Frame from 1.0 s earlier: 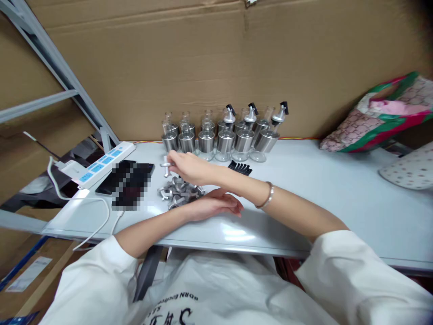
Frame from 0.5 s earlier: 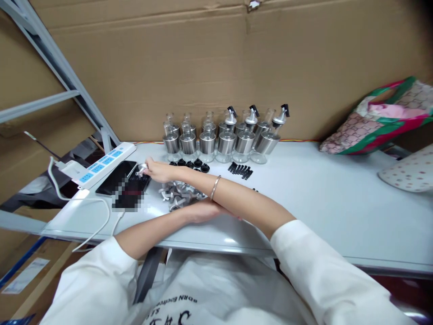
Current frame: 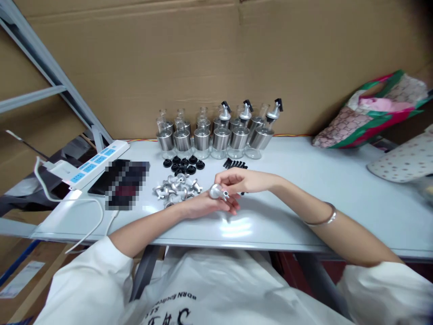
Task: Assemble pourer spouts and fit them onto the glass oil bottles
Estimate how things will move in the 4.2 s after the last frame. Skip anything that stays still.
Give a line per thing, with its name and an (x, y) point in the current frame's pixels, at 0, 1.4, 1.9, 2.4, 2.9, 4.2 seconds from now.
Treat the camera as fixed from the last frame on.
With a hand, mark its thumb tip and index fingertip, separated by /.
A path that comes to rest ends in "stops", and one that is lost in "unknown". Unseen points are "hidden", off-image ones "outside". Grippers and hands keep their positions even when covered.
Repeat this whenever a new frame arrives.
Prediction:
silver pourer spout: (217, 191) (229, 190) (229, 189) (224, 190) stops
small black spout lever: hidden (244, 171) (244, 171) (243, 173) (237, 182) (231, 185)
left hand: (230, 209)/(239, 201) (232, 188)/(235, 195) (232, 188)/(235, 194) (231, 190)/(231, 192) (229, 182)/(226, 191) (231, 187)/(229, 195)
right hand: (220, 193)/(223, 195) (249, 179)/(246, 181) (245, 180)/(243, 183) (248, 178)/(243, 179) (237, 185)/(236, 181) (231, 189)/(234, 187)

